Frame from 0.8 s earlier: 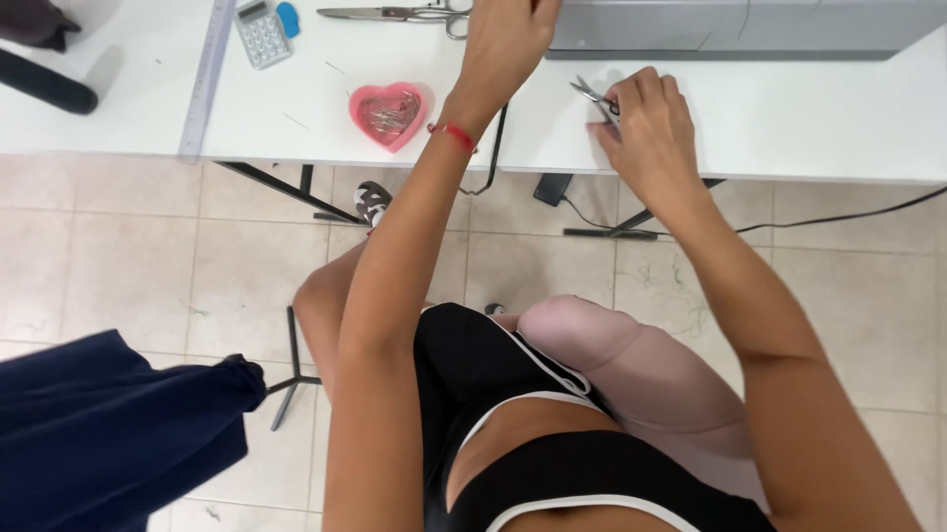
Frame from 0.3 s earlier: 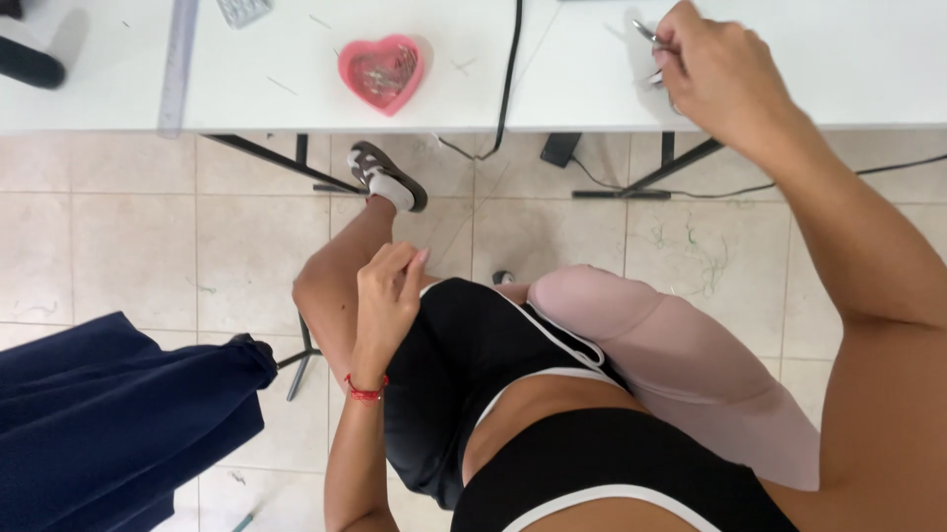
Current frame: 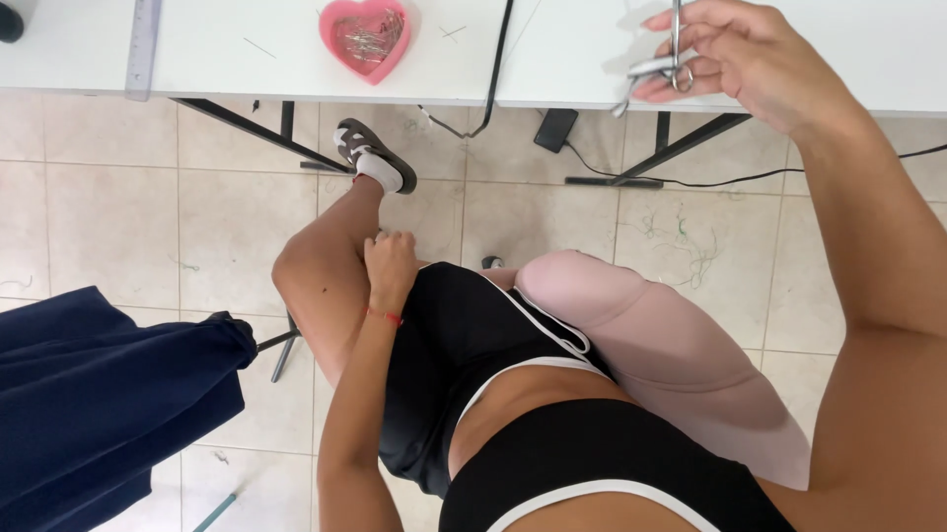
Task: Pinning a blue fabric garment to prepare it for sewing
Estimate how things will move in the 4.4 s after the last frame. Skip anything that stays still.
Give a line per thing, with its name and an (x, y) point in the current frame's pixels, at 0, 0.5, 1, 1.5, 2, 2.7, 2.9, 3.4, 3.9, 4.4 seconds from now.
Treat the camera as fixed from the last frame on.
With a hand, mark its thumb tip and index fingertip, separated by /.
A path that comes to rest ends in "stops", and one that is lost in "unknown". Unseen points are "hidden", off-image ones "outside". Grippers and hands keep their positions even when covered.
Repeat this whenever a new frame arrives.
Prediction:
small metal scissors: (675, 50) outside (651, 0) outside (633, 29) (545, 63) (545, 63) hidden hidden hidden
left hand: (420, 255)/(409, 252) outside outside/(534, 7) outside (477, 137)/(477, 128) (194, 177)/(209, 174) (186, 195)/(195, 192) (189, 243)/(179, 244) (194, 299)/(193, 306) (174, 349)/(177, 351)
right hand: (694, 50)/(646, 32) (628, 28)/(610, 8) (598, 23)/(594, 12) (598, 14)/(592, 7) (660, 61)/outside (304, 151)/(251, 70) (269, 136)/(234, 49) (260, 99)/(240, 77) (259, 89)/(258, 90) (226, 261)/(218, 260)

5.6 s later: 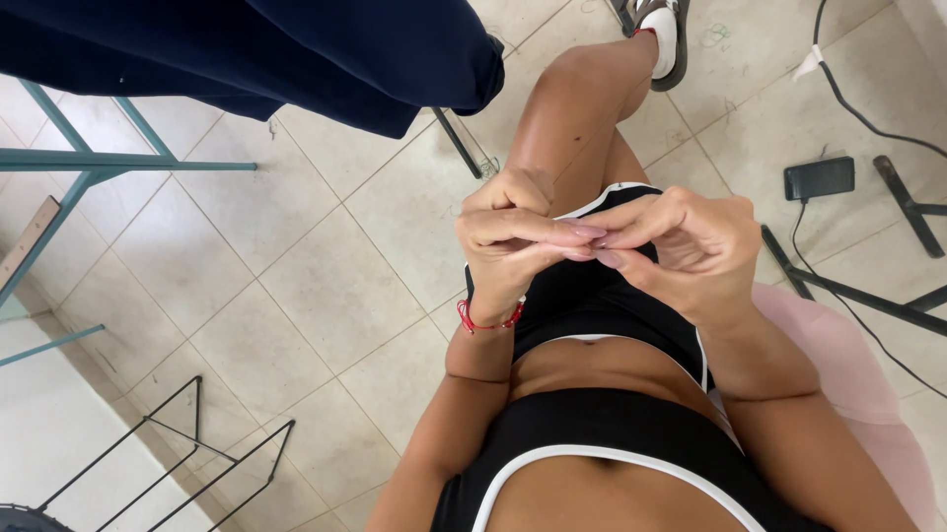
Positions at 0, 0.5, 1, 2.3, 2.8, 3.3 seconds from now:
thin dark sewing thread: hidden hidden hidden (599, 192) (641, 187) (643, 183)
left hand: (589, 249)/(582, 232) (585, 258)/(579, 240) (584, 260)/(579, 240) (564, 184)/(566, 191) (427, 161)/(433, 176) (395, 168)/(399, 174)
right hand: (592, 250)/(608, 240) (592, 262)/(605, 250) (593, 265)/(605, 251) (655, 192)/(652, 211) (895, 186)/(884, 209) (866, 214)/(884, 218)

